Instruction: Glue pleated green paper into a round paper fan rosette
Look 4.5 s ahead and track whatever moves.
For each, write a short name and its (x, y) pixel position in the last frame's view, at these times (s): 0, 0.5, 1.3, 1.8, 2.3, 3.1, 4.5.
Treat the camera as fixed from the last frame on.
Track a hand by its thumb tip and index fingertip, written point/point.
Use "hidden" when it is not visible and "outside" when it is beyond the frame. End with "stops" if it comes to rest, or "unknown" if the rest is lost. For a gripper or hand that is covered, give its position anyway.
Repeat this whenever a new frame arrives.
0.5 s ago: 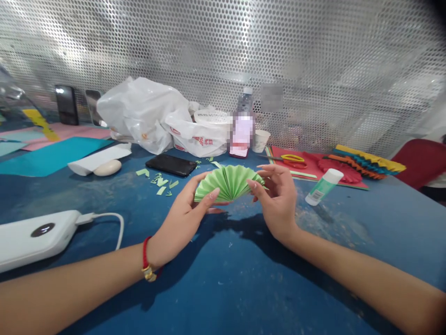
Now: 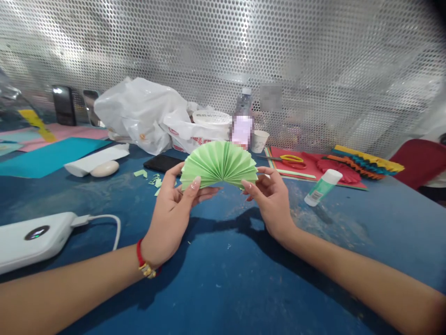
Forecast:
pleated green paper fan: (220, 165) (223, 167) (222, 166) (216, 165) (225, 174) (198, 172) (223, 183)
long green paper strip: (296, 174) (296, 174) (296, 174) (296, 174) (296, 174) (296, 174) (275, 153)
left hand: (204, 177)/(194, 164) (221, 190)/(221, 185) (213, 182)/(218, 187) (207, 179)/(215, 180) (216, 192)/(218, 211) (185, 167)/(185, 179) (211, 193)/(214, 194)
right hand: (243, 181)/(255, 172) (229, 197)/(242, 176) (233, 192)/(246, 181) (233, 192)/(233, 185) (248, 181)/(254, 168) (220, 196)/(236, 177) (274, 142)/(281, 138)

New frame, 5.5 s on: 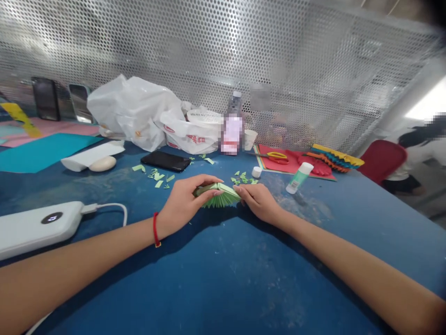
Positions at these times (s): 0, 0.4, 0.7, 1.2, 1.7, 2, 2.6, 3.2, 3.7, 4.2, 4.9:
pleated green paper fan: (220, 195) (223, 197) (222, 197) (206, 208) (194, 201) (208, 208) (207, 202) (224, 196) (223, 205) (224, 205) (227, 203)
long green paper strip: (231, 191) (237, 182) (240, 192) stops
left hand: (223, 190)/(222, 186) (228, 199)/(221, 196) (225, 197)/(218, 197) (220, 191)/(230, 207) (196, 177)/(221, 195) (215, 188)/(235, 182) (207, 179)/(218, 165) (227, 204)/(222, 198) (223, 213)/(219, 205) (225, 212)/(219, 210) (223, 211)/(217, 209)
right hand: (234, 189)/(244, 205) (244, 180)/(247, 195) (254, 182)/(248, 169) (207, 252)/(195, 227) (223, 244)/(224, 224) (206, 240)/(209, 199) (208, 226)/(214, 213) (234, 187)/(234, 189) (229, 197)/(232, 199) (226, 197)/(234, 190) (267, 162)/(269, 163)

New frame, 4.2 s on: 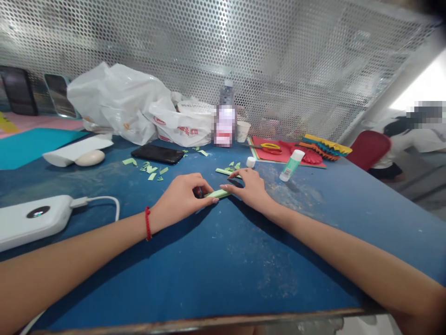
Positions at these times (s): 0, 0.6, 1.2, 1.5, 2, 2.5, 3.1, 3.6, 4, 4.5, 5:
pleated green paper fan: (219, 194) (221, 191) (221, 188) (224, 190) (228, 201) (228, 202) (228, 204) (229, 202) (224, 203) stops
green and white glue stick: (291, 166) (291, 166) (291, 163) (297, 148) (248, 148) (220, 179) (232, 184) (238, 153) (233, 182) (232, 182) (226, 183)
left hand: (220, 199)/(214, 198) (218, 198)/(212, 197) (217, 191)/(212, 189) (219, 194)/(215, 189) (221, 206)/(220, 201) (221, 207)/(217, 201) (222, 206)/(219, 201) (222, 205)/(219, 201) (219, 206)/(220, 196) (212, 206)/(210, 200) (210, 204)/(207, 199)
right hand: (221, 186)/(229, 179) (259, 148)/(261, 149) (275, 165)/(286, 166) (282, 139)/(286, 152) (240, 148)/(257, 141) (203, 172)/(225, 175) (222, 176)/(230, 180) (227, 143)/(241, 149) (221, 177)/(231, 176) (212, 182)/(231, 183) (204, 187)/(219, 182)

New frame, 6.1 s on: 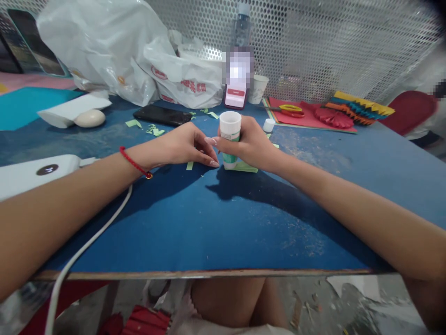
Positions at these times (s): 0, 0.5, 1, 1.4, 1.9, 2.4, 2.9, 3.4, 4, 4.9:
green and white glue stick: (230, 140) (236, 138) (246, 138) (268, 131) (248, 138) (256, 138) (241, 138) (233, 138) (236, 138) (250, 140)
left hand: (219, 165)/(216, 162) (230, 175)/(222, 160) (235, 170)/(224, 161) (235, 170)/(222, 163) (234, 170)/(223, 164) (229, 170)/(222, 164) (227, 169)/(222, 164) (223, 170)/(211, 165) (224, 168)/(220, 159) (232, 173)/(227, 164)
right hand: (208, 140)/(223, 141) (220, 138)/(232, 139) (232, 139)/(246, 140) (249, 123)/(265, 131) (231, 138)/(255, 141) (238, 139)/(259, 143) (222, 138)/(241, 142) (211, 136)/(231, 141) (217, 140)/(236, 142) (231, 144)/(254, 148)

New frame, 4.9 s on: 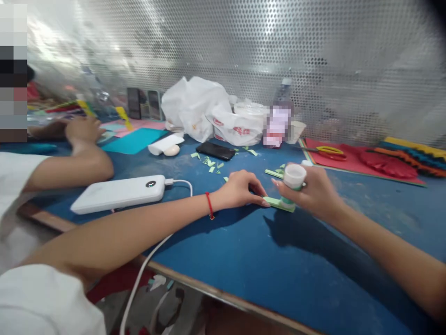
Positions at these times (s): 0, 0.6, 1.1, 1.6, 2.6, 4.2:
pleated green paper fan: (280, 204) (285, 205) (286, 186) (277, 175) (267, 179) (269, 207)
green and white glue stick: (292, 182) (349, 161) (332, 157) (316, 166) (316, 169) (322, 175)
left hand: (271, 207)/(266, 198) (274, 208)/(268, 199) (276, 191)/(265, 183) (272, 173)/(268, 169) (273, 184)/(270, 161) (276, 181)/(277, 187)
right hand: (275, 184)/(295, 190) (328, 144)/(335, 160) (320, 149)/(325, 149) (297, 170)/(310, 153) (297, 167)/(306, 168) (314, 171)/(319, 175)

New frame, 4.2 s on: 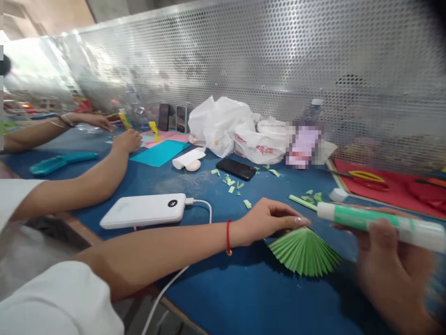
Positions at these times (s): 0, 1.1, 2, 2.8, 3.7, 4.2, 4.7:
pleated green paper fan: (305, 251) (334, 222) (325, 234) (314, 239) (319, 241) stops
green and white glue stick: (380, 224) (416, 213) (434, 218) (318, 212) (334, 216) (317, 209) (307, 206)
left hand: (316, 222)/(313, 226) (318, 220)/(303, 202) (308, 235)/(298, 223) (293, 233)/(300, 221) (291, 231)/(294, 225) (294, 220)/(296, 216) (286, 206)/(289, 202)
right hand: (370, 219)/(374, 222) (426, 206)/(416, 206) (432, 213)/(431, 211) (305, 209)/(322, 215) (318, 212)/(336, 216) (306, 207)/(320, 209) (293, 206)/(306, 206)

